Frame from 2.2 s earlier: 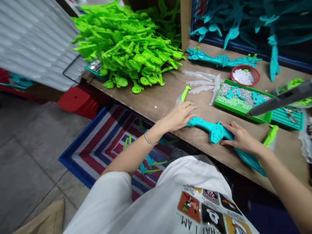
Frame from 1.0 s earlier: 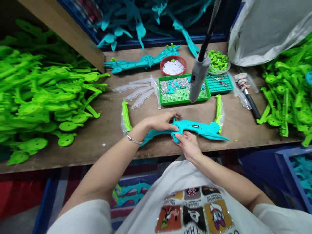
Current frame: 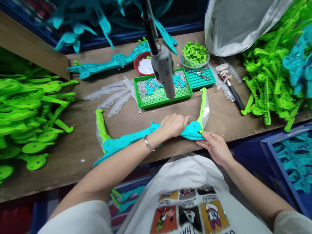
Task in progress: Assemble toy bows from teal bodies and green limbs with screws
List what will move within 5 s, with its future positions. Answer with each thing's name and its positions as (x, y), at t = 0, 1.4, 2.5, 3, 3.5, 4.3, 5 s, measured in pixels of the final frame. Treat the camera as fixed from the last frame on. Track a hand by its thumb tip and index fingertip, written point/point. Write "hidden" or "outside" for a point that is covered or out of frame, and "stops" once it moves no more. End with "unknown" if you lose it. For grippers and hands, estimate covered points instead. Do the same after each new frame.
teal toy bow with green limbs: (155, 130) (145, 135) (142, 134) (143, 129) stops
gray hanging electric screwdriver: (164, 70) (164, 70) (167, 73) (168, 61) (167, 61) (200, 106) (201, 109)
left hand: (190, 117)/(182, 125) (192, 138)/(193, 133) (185, 131)/(181, 128) (184, 131)/(181, 128) (184, 131)/(180, 127) (184, 128)/(180, 128) (184, 126)/(181, 125)
right hand: (205, 133)/(202, 133) (190, 132)/(192, 131) (166, 99)/(173, 76) (155, 71)/(158, 66) (157, 73)/(158, 68) (187, 113)/(189, 105) unknown

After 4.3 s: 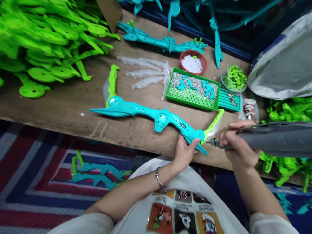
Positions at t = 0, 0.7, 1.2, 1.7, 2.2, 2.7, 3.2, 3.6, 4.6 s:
teal toy bow with green limbs: (162, 119) (161, 119) (162, 119) (170, 119) (174, 120) stops
gray hanging electric screwdriver: (268, 140) (264, 139) (262, 139) (269, 142) (270, 143) (274, 145) (269, 146) (267, 143) hidden
left hand: (201, 138)/(192, 134) (202, 136)/(195, 133) (198, 135)/(194, 134) (196, 140)/(191, 145) (198, 144)/(194, 145) (197, 137)/(199, 130) (203, 139)/(203, 123) (205, 139)/(207, 123) (204, 146)/(206, 137)

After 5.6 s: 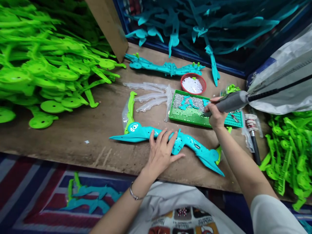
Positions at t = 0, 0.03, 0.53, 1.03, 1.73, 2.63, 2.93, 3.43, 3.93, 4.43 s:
teal toy bow with green limbs: (177, 140) (177, 141) (175, 142) (176, 142) (181, 148) (180, 147) (178, 149) (156, 161) (138, 159) (130, 160)
gray hanging electric screwdriver: (230, 103) (229, 103) (243, 129) (223, 136) (229, 104) (215, 100) (224, 121) (188, 124) (133, 129) (122, 138)
left hand: (183, 153)/(178, 133) (183, 153)/(178, 133) (192, 152)/(185, 135) (190, 149)/(186, 136) (185, 164)/(181, 151) (182, 165)/(175, 160) (184, 168)/(181, 160) (140, 160)/(125, 155) (123, 144)/(129, 148) (123, 145)/(130, 150)
right hand: (208, 104)/(212, 101) (208, 104)/(212, 101) (210, 128)/(213, 121) (194, 141)/(198, 136) (204, 104)/(208, 100) (196, 102)/(200, 100) (194, 119)/(198, 114) (159, 131)/(161, 125) (101, 149)/(112, 146) (96, 155)/(100, 147)

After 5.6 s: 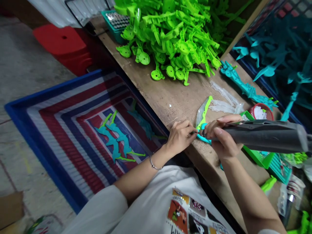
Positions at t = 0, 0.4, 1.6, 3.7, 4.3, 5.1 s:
teal toy bow with green limbs: (209, 140) (209, 139) (207, 140) (239, 166) (243, 166) (238, 164)
gray hanging electric screwdriver: (261, 136) (259, 136) (227, 126) outside stops
left hand: (196, 134)/(197, 132) (197, 133)/(196, 132) (194, 125)/(193, 130) (250, 124)/(248, 125) (246, 174)/(244, 176) (247, 175)/(246, 179)
right hand: (216, 129)/(222, 122) (217, 129)/(222, 121) (197, 126)/(200, 128) (276, 211)/(276, 206) (264, 201)/(267, 199) (264, 200)/(267, 198)

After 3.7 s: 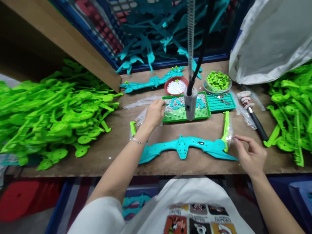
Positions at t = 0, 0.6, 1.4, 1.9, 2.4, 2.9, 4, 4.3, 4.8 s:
gray hanging electric screwdriver: (190, 103) (190, 103) (190, 103) (190, 103) (190, 103) (190, 103) (184, 92) (182, 92) (181, 107)
left hand: (164, 108)/(167, 108) (199, 140)/(201, 143) (201, 140)/(204, 142) (201, 141)/(204, 144) (195, 152)/(202, 144) (197, 151)/(200, 143) (197, 152)/(198, 143) (199, 154)/(200, 143) (201, 154)/(201, 144)
right hand: (236, 142)/(235, 138) (231, 141)/(234, 135) (230, 140)/(233, 135) (230, 140)/(232, 135) (229, 140)/(233, 134) (228, 140)/(230, 134) (176, 97)/(181, 92) (176, 98)/(180, 94) (179, 113)/(182, 107)

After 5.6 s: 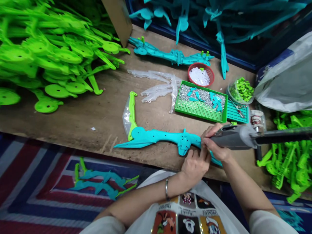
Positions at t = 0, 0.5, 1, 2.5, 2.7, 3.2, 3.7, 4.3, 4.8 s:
teal toy bow with green limbs: (184, 141) (183, 142) (183, 142) (183, 140) (183, 142) (184, 141) (190, 142) stops
gray hanging electric screwdriver: (233, 138) (249, 96) (230, 90) (251, 151) (241, 144) (240, 91) (229, 89) (223, 88) (260, 133)
left hand: (206, 157)/(208, 150) (203, 156)/(208, 147) (201, 156)/(208, 147) (206, 156)/(207, 146) (208, 157)/(207, 148) (187, 160)/(183, 132) (194, 158)/(189, 132) (194, 158)/(188, 131) (189, 157)/(184, 139)
right hand: (204, 139)/(208, 137) (223, 95)/(228, 92) (207, 93)/(212, 91) (214, 147)/(218, 144) (212, 151)/(214, 146) (212, 93)/(216, 90) (205, 93)/(210, 89) (202, 92)/(206, 89) (215, 132)/(220, 123)

